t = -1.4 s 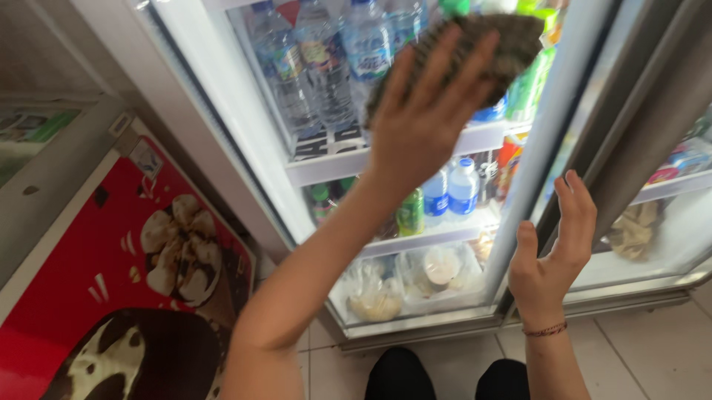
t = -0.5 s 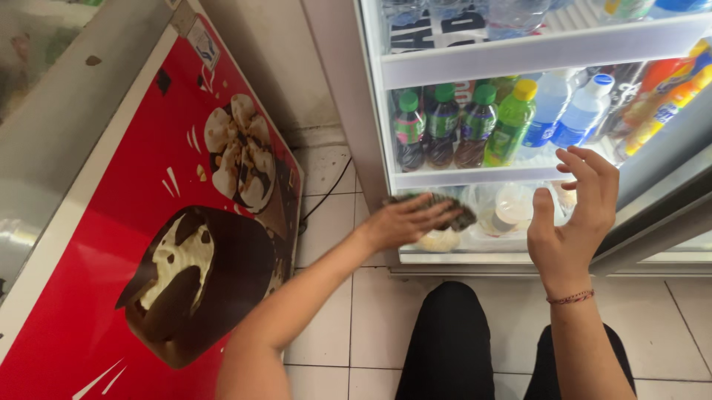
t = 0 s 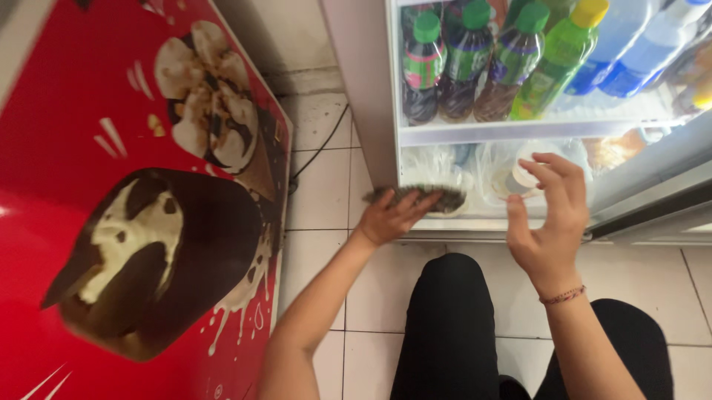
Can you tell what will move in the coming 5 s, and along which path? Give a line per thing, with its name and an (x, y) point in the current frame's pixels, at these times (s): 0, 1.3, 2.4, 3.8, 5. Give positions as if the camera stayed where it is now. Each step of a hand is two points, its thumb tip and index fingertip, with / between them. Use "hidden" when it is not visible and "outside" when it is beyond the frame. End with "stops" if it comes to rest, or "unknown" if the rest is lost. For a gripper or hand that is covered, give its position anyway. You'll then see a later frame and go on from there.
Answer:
green plaid cloth: (421, 199) (640, 156) (522, 248) hidden hidden
left hand: (425, 205)/(437, 191) (618, 172)/(641, 150) (522, 267)/(521, 264) unknown
right hand: (515, 194)/(521, 162) (679, 267)/(691, 249) (625, 307)/(632, 289) unknown

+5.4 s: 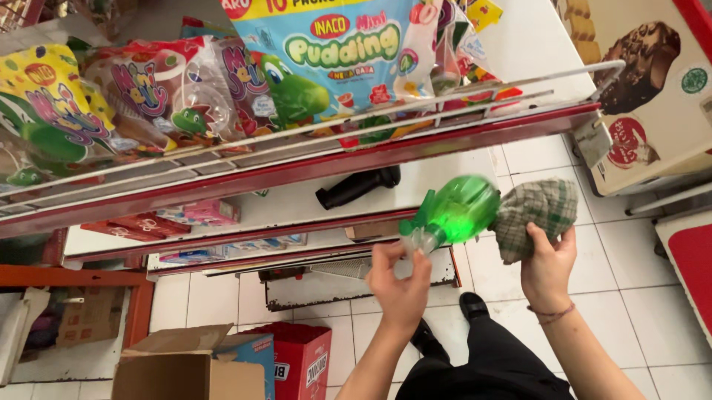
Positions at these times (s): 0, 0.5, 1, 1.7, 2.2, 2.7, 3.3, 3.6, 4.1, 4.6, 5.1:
green plaid cloth: (534, 217) (482, 172) (473, 172) stops
green spray bottle: (456, 213) (410, 316) (454, 299) outside outside outside outside outside outside outside outside
left hand: (420, 250)/(407, 250) (404, 307)/(392, 302) (456, 306)/(442, 294) outside outside outside outside outside outside outside outside
right hand: (532, 227)/(547, 209) (481, 190)/(497, 178) (501, 218)/(539, 190) outside outside outside outside outside outside outside outside

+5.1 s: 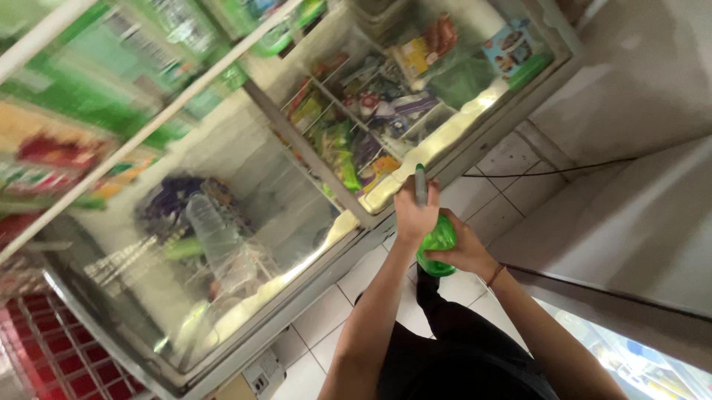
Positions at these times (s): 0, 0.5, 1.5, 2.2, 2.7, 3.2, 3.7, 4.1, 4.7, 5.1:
green spray bottle: (436, 240) (491, 204) (428, 313) outside outside outside outside outside outside outside
left hand: (435, 183)/(430, 184) (504, 149)/(493, 150) (451, 269)/(450, 256) outside outside outside outside outside outside outside
right hand: (427, 255)/(431, 214) (466, 224)/(480, 185) (398, 313)/(433, 276) outside outside outside outside outside outside outside

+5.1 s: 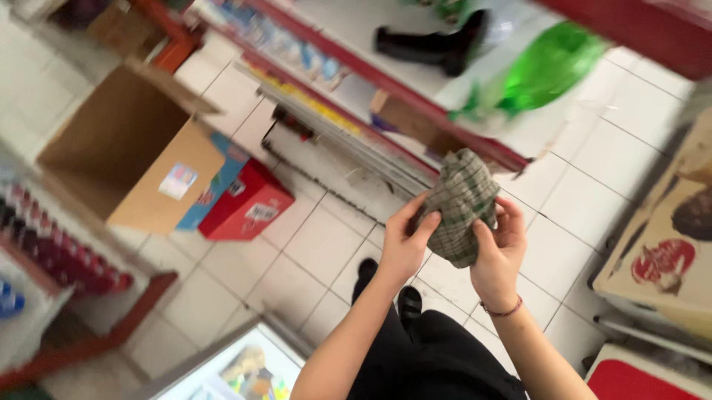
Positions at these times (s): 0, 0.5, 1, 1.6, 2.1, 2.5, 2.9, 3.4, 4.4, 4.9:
green plaid cloth: (459, 207) (265, 184) (152, 108) (166, 112) (160, 105) hidden hidden hidden outside outside
olive-brown folded cloth: hidden hidden (176, 144) (216, 161) (110, 96) (98, 48) (192, 96) outside outside outside
left hand: (436, 213)/(438, 193) (227, 206)/(222, 184) (164, 162)/(165, 162) (221, 173)/(217, 178) (116, 117)/(112, 118) (79, 104)/(73, 99) (138, 150)/(167, 129) outside outside outside
right hand: (476, 224)/(492, 201) (265, 187)/(267, 169) (152, 112)/(160, 100) (168, 119)/(176, 108) (162, 109)/(171, 103) (168, 86)/(166, 79) (289, 150)/(294, 136) outside/(484, 368) outside outside

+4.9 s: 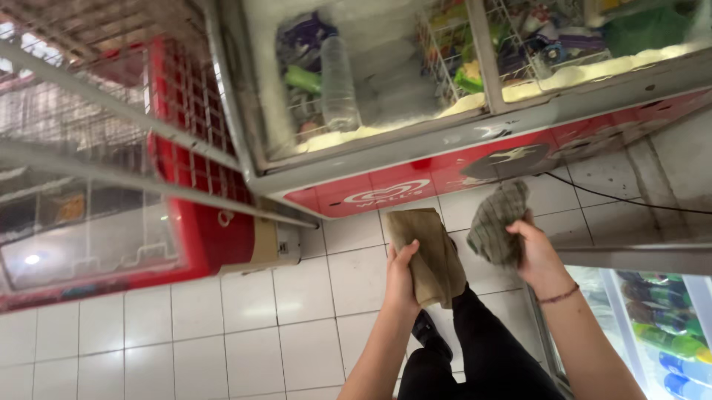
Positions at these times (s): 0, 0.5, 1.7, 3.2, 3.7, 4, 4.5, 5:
green plaid cloth: (498, 224) (543, 63) (544, 51) stops
olive-brown folded cloth: (426, 256) (446, 100) (431, 29) (354, 57) (286, 116) (310, 117) (302, 119) (241, 101)
left hand: (413, 245)/(409, 230) (465, 119)/(481, 92) (452, 41)/(460, 27) (369, 55)/(367, 34) (307, 118)/(293, 91) (314, 135)/(317, 110) (325, 119)/(315, 98) (247, 107)/(239, 88)
right hand: (509, 225)/(503, 206) (546, 72)/(575, 43) (486, 49)/(488, 31) (390, 61)/(389, 43) (349, 89)/(343, 74) (341, 104)/(337, 89) (322, 119)/(316, 104) (302, 125)/(296, 112)

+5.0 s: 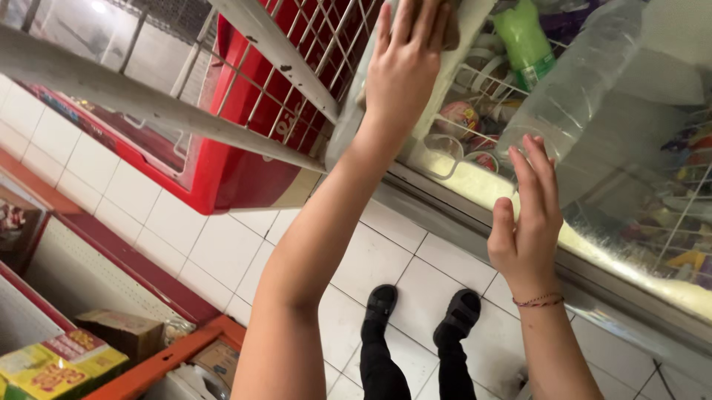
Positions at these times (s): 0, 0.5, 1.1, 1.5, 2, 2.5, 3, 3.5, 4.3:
olive-brown folded cloth: (423, 22) (347, 140) (435, 217) (527, 265) outside outside outside outside outside
left hand: (424, 42)/outside (341, 172)/(349, 131) (431, 230)/(482, 231) (545, 295)/(586, 292) outside outside outside outside outside
right hand: (504, 191)/(510, 148) (483, 234)/(490, 197) (626, 338)/(636, 307) outside outside outside outside outside outside

